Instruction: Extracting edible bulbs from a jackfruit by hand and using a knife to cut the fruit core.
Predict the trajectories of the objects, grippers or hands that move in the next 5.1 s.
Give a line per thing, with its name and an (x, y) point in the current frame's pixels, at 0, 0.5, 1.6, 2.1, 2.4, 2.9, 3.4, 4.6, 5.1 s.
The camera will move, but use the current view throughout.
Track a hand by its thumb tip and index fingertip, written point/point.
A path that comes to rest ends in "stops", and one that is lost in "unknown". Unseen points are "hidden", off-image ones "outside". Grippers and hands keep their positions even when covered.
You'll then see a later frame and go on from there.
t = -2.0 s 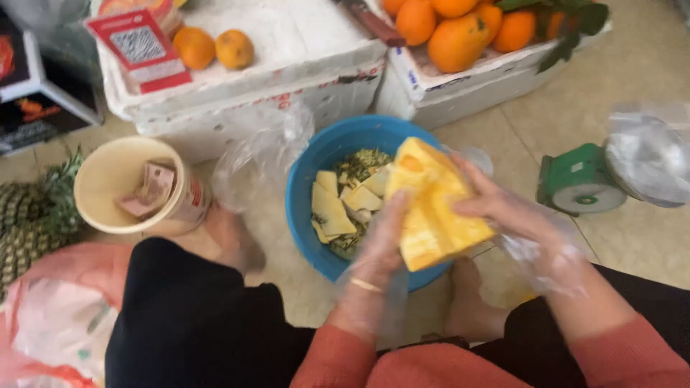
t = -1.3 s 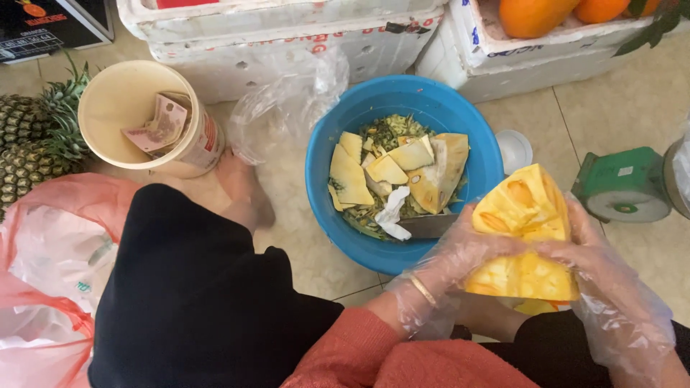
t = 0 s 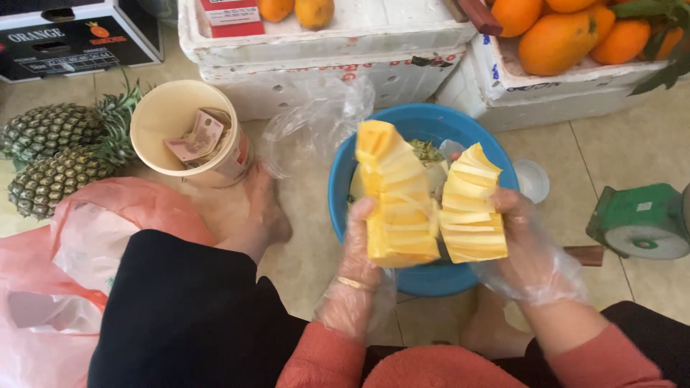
yellow jackfruit chunk: (397, 198) (289, 156) (413, 190) (393, 203) (321, 162) (347, 168) (375, 168) (418, 158) (389, 162)
long ribbed jackfruit piece: (472, 207) (379, 171) (335, 181) stops
pale jackfruit wedge: hidden hidden hidden (461, 127) (415, 148) (398, 184) hidden hidden hidden
left hand: (368, 194)/(397, 179) (270, 171)/(281, 141) (425, 210)/(392, 132) (383, 204)/(360, 130) (287, 161)/(283, 136) (314, 161)/(321, 147) (352, 160)/(347, 137) (433, 182)/(404, 131) (377, 164)/(386, 136)
right hand: (493, 206)/(453, 152) (372, 172)/(394, 144) (425, 182)/(436, 94) (483, 101)/(457, 102) (394, 166)/(435, 128) (396, 172)/(408, 161) (417, 162)/(423, 119) (435, 181)/(449, 116) (488, 119)/(461, 97)

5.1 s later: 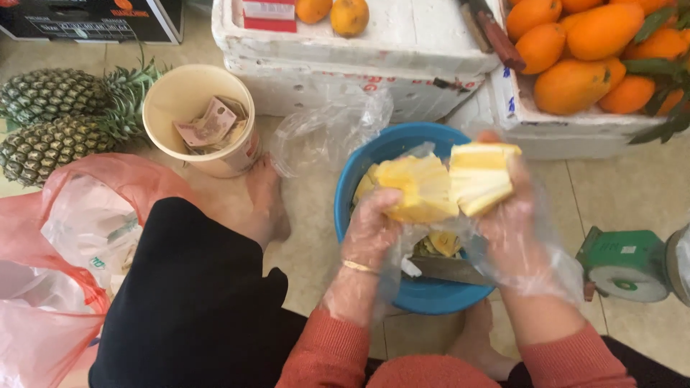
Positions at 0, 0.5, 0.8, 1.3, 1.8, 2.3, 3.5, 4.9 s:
yellow jackfruit chunk: (414, 189) (333, 153) (324, 152) (336, 153) (387, 164) (416, 171) (328, 163) (480, 211)
small ribbed jackfruit piece: (481, 176) (388, 191) (371, 189) (371, 190) (408, 199) stops
small jackfruit scrap: hidden hidden hidden hidden hidden hidden (430, 172) (372, 194)
left hand: (404, 190)/(413, 163) (304, 157)/(318, 143) (303, 158)/(304, 143) (328, 154)/(312, 140) (345, 148)/(366, 143) (438, 192)/(405, 154) (309, 158)/(320, 151) (459, 186)/(472, 166)
right hand: (513, 162)/(487, 137) (382, 209)/(387, 170) (369, 205)/(383, 174) (370, 204)/(383, 178) (417, 181)/(424, 108) (425, 186)/(424, 153) (419, 171)/(428, 145) (521, 257)/(525, 228)

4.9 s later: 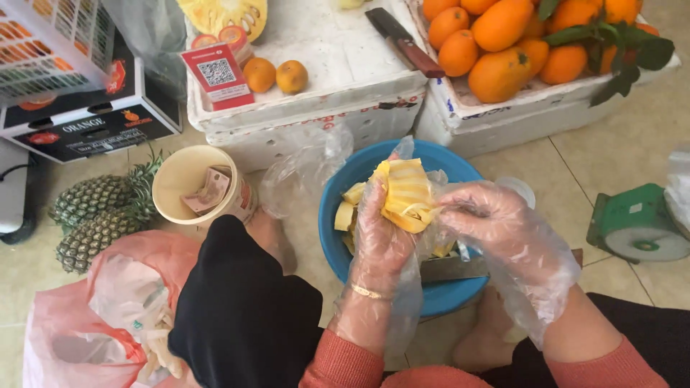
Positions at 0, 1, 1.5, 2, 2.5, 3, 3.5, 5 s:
yellow jackfruit chunk: (406, 194) (415, 209) (420, 213) (408, 207) (418, 212) (421, 213) (425, 195) (429, 195)
left hand: (376, 177)/(393, 158) (384, 181)/(406, 179) (402, 196)/(419, 184) (377, 188)/(413, 167) (380, 187)/(418, 173) (390, 186)/(418, 170) (430, 212)/(423, 166) (435, 225)/(414, 157)
right hand: (445, 224)/(442, 198) (442, 228)/(445, 204) (497, 179)/(508, 174) (496, 212)/(495, 202) (456, 223)/(457, 220) (453, 219)/(457, 205) (448, 216)/(449, 206) (467, 232)/(466, 214)

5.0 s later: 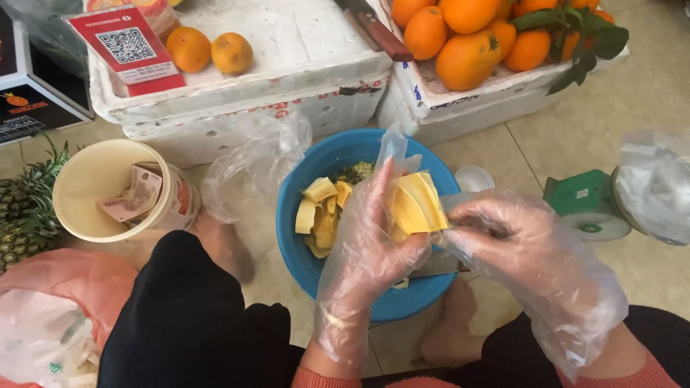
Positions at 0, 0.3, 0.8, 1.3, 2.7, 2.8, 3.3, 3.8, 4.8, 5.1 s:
yellow jackfruit chunk: (417, 205) (426, 207) (431, 207) (432, 205) (435, 204) (434, 207) (442, 210) (436, 207) (435, 210) (434, 213)
left hand: (424, 241)/(398, 159) (430, 246)/(410, 166) (433, 246)/(416, 168) (433, 242)/(410, 164) (450, 241)/(408, 156) (445, 242)/(408, 160) (455, 245)/(421, 165) (451, 246)/(414, 160) (446, 244)/(419, 165) (444, 249)/(415, 160)
right hand: (457, 243)/(454, 221) (461, 241)/(456, 229) (470, 238)/(463, 229) (473, 235)/(462, 228) (480, 228)/(473, 232) (486, 223)/(481, 231) (476, 228)/(467, 230) (471, 230)/(463, 220) (467, 230)/(471, 225) (486, 219)/(485, 218)

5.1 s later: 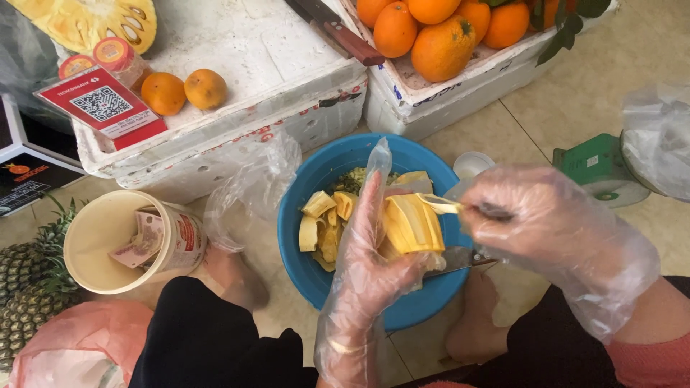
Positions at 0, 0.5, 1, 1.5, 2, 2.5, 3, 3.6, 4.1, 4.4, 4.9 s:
yellow jackfruit chunk: (411, 224) (366, 251) (347, 235) (373, 237) (368, 243) (374, 241) (337, 230) (367, 233) (363, 231) (370, 228) (364, 228)
left hand: (425, 261)/(384, 172) (339, 249)/(351, 179) (307, 237)/(333, 182) (344, 220)/(367, 186) (344, 229)/(366, 194) (353, 239)/(373, 189) (293, 217)/(328, 180) (342, 218)/(364, 189) (345, 225)/(358, 189) (348, 219)/(362, 189) (345, 221)/(353, 188)
right hand: (467, 222)/(465, 220) (478, 198)/(473, 193) (427, 220)/(414, 206) (402, 244)/(395, 233) (410, 240)/(404, 228) (429, 226)/(422, 218) (433, 190)/(430, 181) (396, 248)/(391, 233) (406, 241)/(400, 227) stops

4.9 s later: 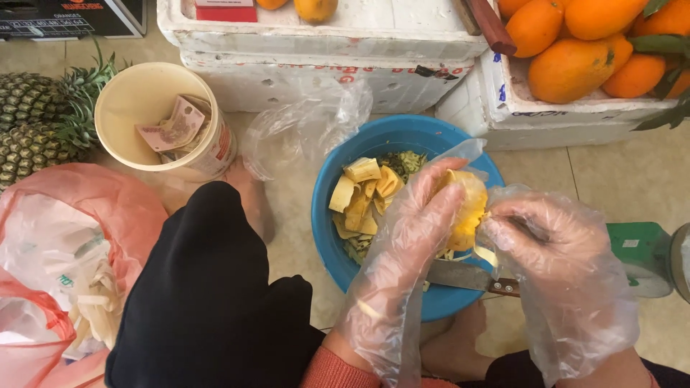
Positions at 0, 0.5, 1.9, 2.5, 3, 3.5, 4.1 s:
yellow jackfruit chunk: (465, 210) (465, 210) (446, 209) (440, 209) (448, 213) (463, 219) (460, 224)
left hand: (455, 195)/(465, 164) (457, 200)/(467, 166) (416, 177)/(449, 167) (407, 178)/(459, 167) (415, 179)/(465, 171) (431, 190)/(468, 177) (432, 186)/(465, 185)
right hand: (495, 237)/(492, 222) (504, 236)/(502, 222) (522, 232)/(509, 220) (501, 240)/(505, 221) (492, 236)/(499, 219) (507, 233)/(511, 213) (592, 222)/(579, 208)

